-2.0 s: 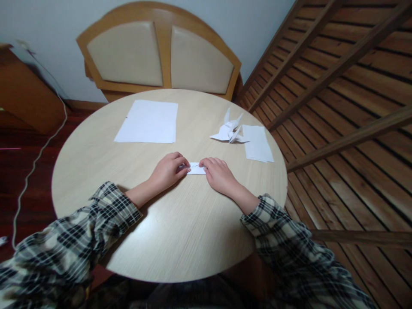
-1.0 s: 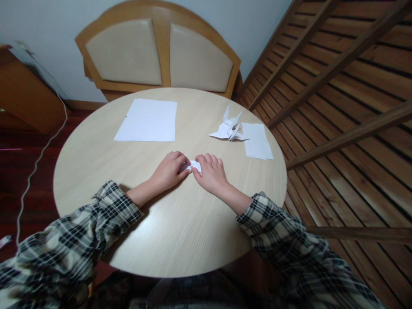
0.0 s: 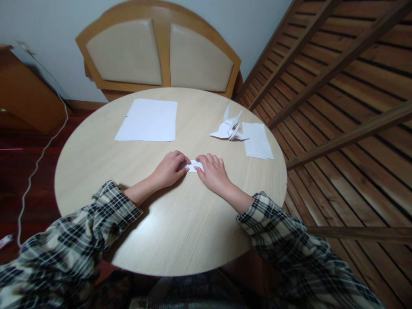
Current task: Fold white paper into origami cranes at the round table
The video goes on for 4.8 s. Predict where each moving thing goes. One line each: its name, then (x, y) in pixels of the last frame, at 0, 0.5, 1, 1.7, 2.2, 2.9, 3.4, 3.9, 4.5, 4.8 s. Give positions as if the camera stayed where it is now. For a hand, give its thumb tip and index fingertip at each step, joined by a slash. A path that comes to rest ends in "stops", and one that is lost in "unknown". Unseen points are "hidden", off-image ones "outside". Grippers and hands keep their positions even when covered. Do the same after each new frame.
partly folded white paper crane: (194, 167) (193, 167) (193, 166) (196, 166) (197, 161) (198, 134) (195, 147) stops
left hand: (187, 168)/(189, 165) (183, 168)/(191, 166) (180, 169)/(191, 167) (191, 173)/(191, 161) (188, 169)/(187, 161) (200, 152)/(197, 149) (194, 149)/(195, 153) (193, 148)/(190, 156) (194, 148)/(195, 153) (195, 147)/(197, 150)
right hand: (197, 167)/(197, 161) (203, 167)/(196, 162) (206, 167)/(199, 159) (207, 164)/(203, 160) (210, 154)/(206, 149) (202, 142)/(201, 146) (198, 145)/(199, 153) (197, 148)/(200, 147) stops

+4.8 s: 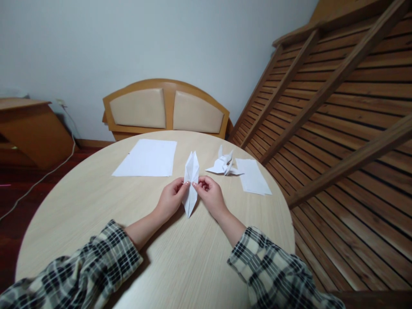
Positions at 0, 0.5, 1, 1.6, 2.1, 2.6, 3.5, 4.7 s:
partly folded white paper crane: (191, 184) (191, 184) (191, 185) (191, 183) (191, 184) (191, 181) (198, 171) (200, 171)
left hand: (191, 183)/(193, 185) (191, 183)/(193, 186) (190, 184)/(190, 191) (191, 182)/(195, 186) (190, 185)/(193, 190) (191, 185)/(195, 189) (193, 185)/(199, 180) (194, 189)/(197, 172)

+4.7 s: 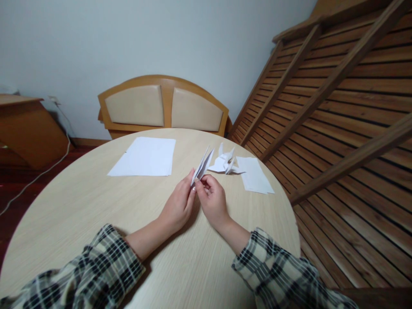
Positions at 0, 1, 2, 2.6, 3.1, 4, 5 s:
partly folded white paper crane: (201, 171) (198, 171) (201, 172) (203, 173) (202, 173) (194, 182) (191, 190)
left hand: (194, 190)/(198, 171) (190, 184)/(190, 168) (191, 184)/(187, 173) (191, 183)/(192, 182) (190, 181)/(190, 183) (192, 182)/(187, 182) (190, 182)/(193, 188)

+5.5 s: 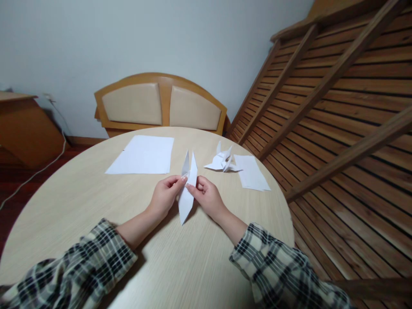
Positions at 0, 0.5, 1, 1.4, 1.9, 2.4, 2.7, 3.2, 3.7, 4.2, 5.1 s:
partly folded white paper crane: (188, 187) (187, 189) (188, 197) (188, 197) (187, 200) (185, 201) (185, 203) (184, 205) (184, 206) (185, 205) (186, 201)
left hand: (189, 180)/(188, 183) (189, 180)/(186, 187) (184, 175)/(178, 175) (185, 175)/(180, 178) (183, 174)/(178, 170) (179, 172)/(179, 176) (177, 172)/(175, 180) (175, 169)/(172, 176) (169, 164)/(166, 178) (169, 165)/(168, 178) (183, 173)/(177, 185)
right hand: (185, 186)/(187, 185) (184, 187)/(184, 184) (182, 192)/(183, 190) (181, 194)/(181, 191) (181, 195)/(180, 192) (179, 198)/(177, 194) (178, 199)/(178, 197) (177, 202)/(178, 202) (177, 204)/(178, 202) (178, 203)/(177, 203) (179, 199)/(179, 197)

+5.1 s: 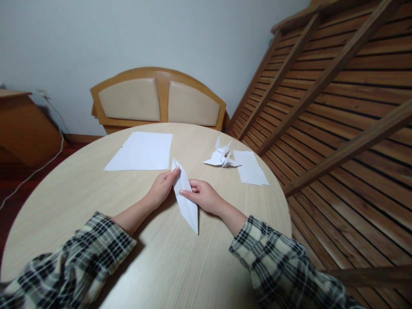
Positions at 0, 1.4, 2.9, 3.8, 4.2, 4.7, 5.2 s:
partly folded white paper crane: (185, 196) (186, 190) (179, 185) (186, 196) (185, 201) stops
left hand: (181, 168)/(176, 181) (188, 176)/(179, 190) (188, 178)/(183, 187) (195, 190)/(189, 200) (196, 194)/(186, 203) (196, 196)/(184, 204) (197, 197)/(182, 205)
right hand: (178, 194)/(178, 192) (180, 186)/(184, 188) (181, 186)/(187, 195) (190, 175)/(194, 187) (194, 172)/(197, 185) (197, 171)/(200, 182) (200, 168)/(203, 181)

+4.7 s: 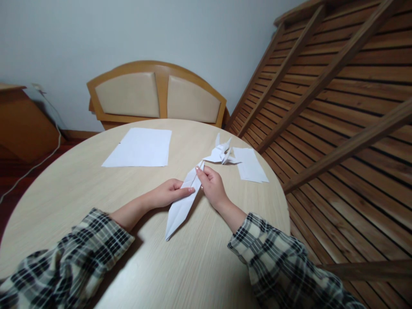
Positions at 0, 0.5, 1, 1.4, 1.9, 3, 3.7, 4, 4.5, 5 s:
partly folded white paper crane: (184, 199) (184, 200) (184, 201) (184, 201) (186, 187) (183, 180) (182, 182) (183, 181) (187, 182) (191, 185)
left hand: (195, 192)/(183, 200) (196, 194)/(181, 202) (196, 196)/(181, 203) (196, 195)/(182, 203) (188, 175)/(195, 191) (183, 170)/(180, 178) (182, 171)/(178, 180) (185, 173)/(184, 175) (187, 175)/(187, 173) (190, 179)/(192, 177)
right hand: (196, 168)/(200, 179) (200, 164)/(203, 178) (204, 163)/(205, 177) (205, 161)/(205, 173) (190, 171)/(193, 183) (192, 173)/(191, 173) (190, 184)/(182, 182) (189, 185)/(184, 185) (194, 178)/(190, 181) (194, 175)/(193, 178)

